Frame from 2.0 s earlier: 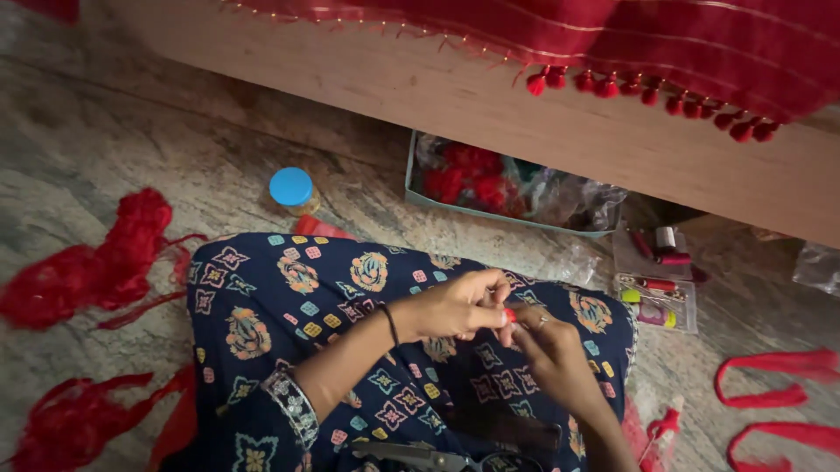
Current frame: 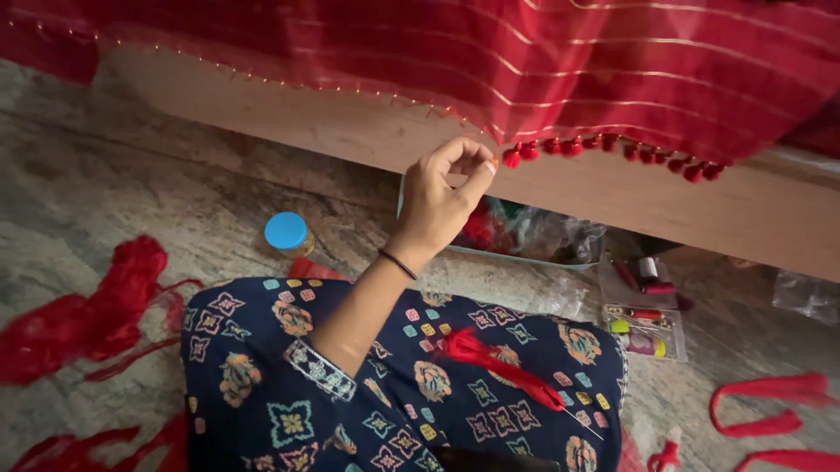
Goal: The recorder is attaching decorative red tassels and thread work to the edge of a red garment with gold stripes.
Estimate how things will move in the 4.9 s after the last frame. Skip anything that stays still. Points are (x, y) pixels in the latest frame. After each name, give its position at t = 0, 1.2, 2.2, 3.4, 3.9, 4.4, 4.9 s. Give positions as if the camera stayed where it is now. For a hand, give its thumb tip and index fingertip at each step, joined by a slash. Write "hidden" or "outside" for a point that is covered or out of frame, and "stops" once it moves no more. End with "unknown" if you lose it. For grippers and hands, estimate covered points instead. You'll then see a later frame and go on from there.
blue jar lid: (285, 231) (285, 231) (399, 269) (480, 318) (440, 310) (349, 249) (340, 241)
clear jar of gold beads: (299, 245) (299, 245) (412, 289) (483, 340) (447, 332) (405, 277) (369, 269)
red garment with gold stripes: (512, 72) (613, 120) hidden hidden hidden hidden hidden
left hand: (488, 162)/(487, 164) (449, 146)/(448, 146) (395, 302)/(407, 249) (480, 344)/(486, 295) (450, 335)/(451, 279) (350, 244)/(346, 230) (325, 243)/(318, 243)
right hand: (322, 351)/(323, 341) outside (425, 333)/(456, 285) (450, 344)/(488, 300) (425, 328)/(453, 287) (397, 301)/(421, 267) (400, 270)/(393, 267)

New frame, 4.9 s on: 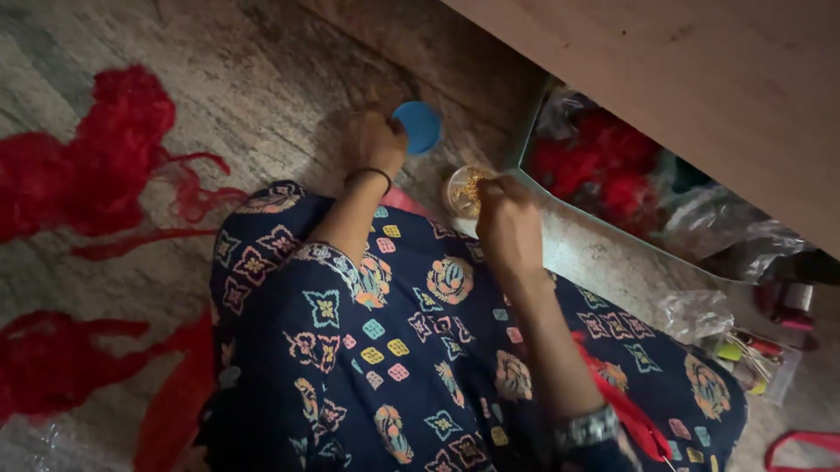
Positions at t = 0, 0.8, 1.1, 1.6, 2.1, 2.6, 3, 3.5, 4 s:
blue jar lid: (416, 127) (433, 131) (431, 130) (396, 124) stops
left hand: (397, 123)/(387, 120) (407, 127)/(392, 120) (407, 119)/(397, 115) (515, 119)/(515, 110) outside outside outside outside outside
right hand: (493, 197)/(484, 188) (485, 190)/(485, 188) (500, 188)/(492, 181) (494, 268)/(489, 268) (479, 334)/(473, 328) (478, 328)/(473, 322) (492, 308)/(486, 306) outside outside

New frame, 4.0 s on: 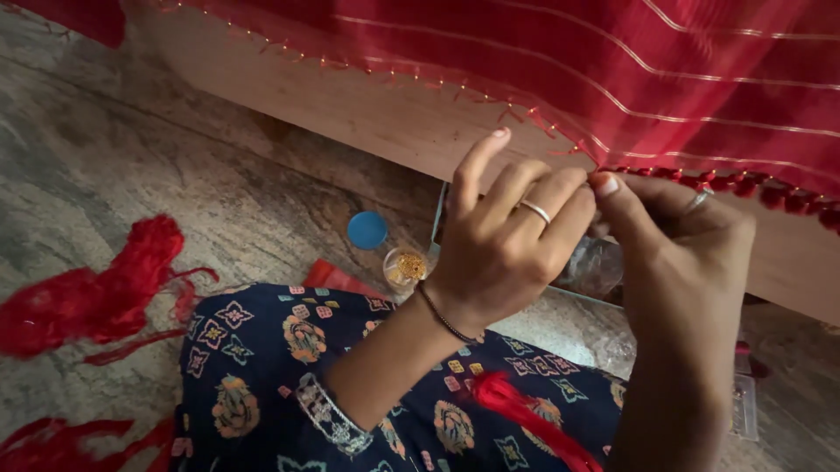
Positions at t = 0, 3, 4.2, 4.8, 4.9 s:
red garment with gold stripes: (604, 81) (543, 79) outside outside outside
left hand: (581, 198)/(577, 192) (600, 161)/(610, 166) (620, 92)/(621, 97) (592, 90)/(593, 98) (596, 86)/(597, 97)
right hand: (606, 181)/(598, 175) (671, 302)/(664, 296) (653, 147)/(650, 127) (654, 158)/(651, 143) (655, 157)/(656, 141)

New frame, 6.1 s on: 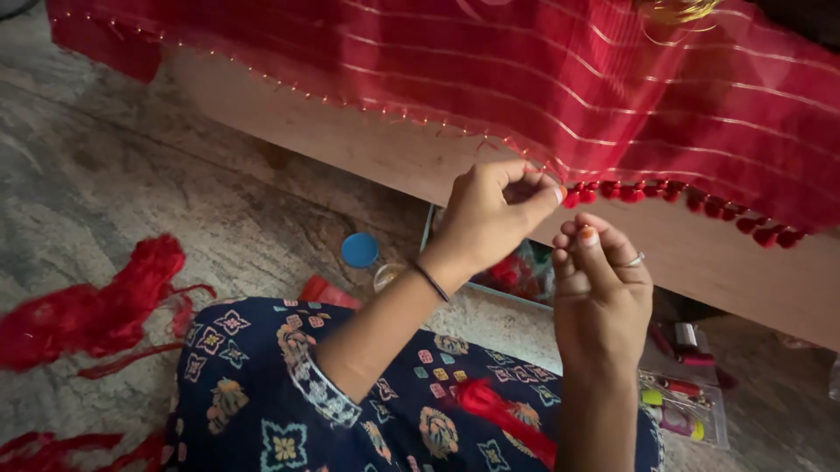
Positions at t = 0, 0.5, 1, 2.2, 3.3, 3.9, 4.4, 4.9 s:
red garment with gold stripes: (558, 92) (569, 97) (569, 95) (581, 107) (583, 114) (586, 115) (578, 112) (570, 99)
left hand: (559, 189)/(554, 193) (570, 201)/(570, 206) (573, 198)/(573, 204) (582, 214)/(589, 210) (583, 216)/(589, 213) (581, 217)/(588, 210) (579, 214)/(584, 210) (568, 205)/(573, 204)
right hand: (593, 234)/(586, 221) (599, 236)/(590, 224) (597, 237)/(591, 224) (602, 233)/(594, 217) (608, 236)/(610, 220) (607, 234)/(608, 220) (603, 230)/(601, 217) (605, 241)/(605, 235)

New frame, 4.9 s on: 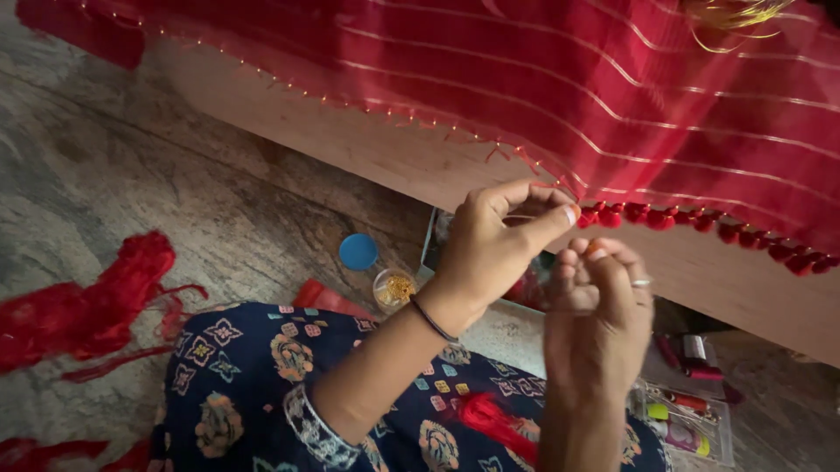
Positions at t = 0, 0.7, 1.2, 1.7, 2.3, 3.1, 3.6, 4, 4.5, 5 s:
large black-handled scissors: hidden hidden hidden hidden outside (545, 469) (664, 363) (667, 335) stops
red garment with gold stripes: (571, 100) (576, 84) (582, 99) (596, 158) (613, 165) (636, 134) (622, 109) (629, 118) (625, 125) (634, 126)
left hand: (569, 210)/(574, 209) (563, 195)/(565, 194) (543, 171)/(550, 173) (543, 163)/(546, 149) (544, 156)/(532, 164) (555, 162)/(553, 162) (555, 174)/(554, 176) (563, 180)/(555, 177) (563, 187)/(553, 187) (567, 189)/(556, 190)
right hand: (607, 247)/(607, 241) (583, 205)/(583, 201) (465, 292)/(465, 285) (413, 360)/(401, 353) (441, 389)/(443, 386) unknown

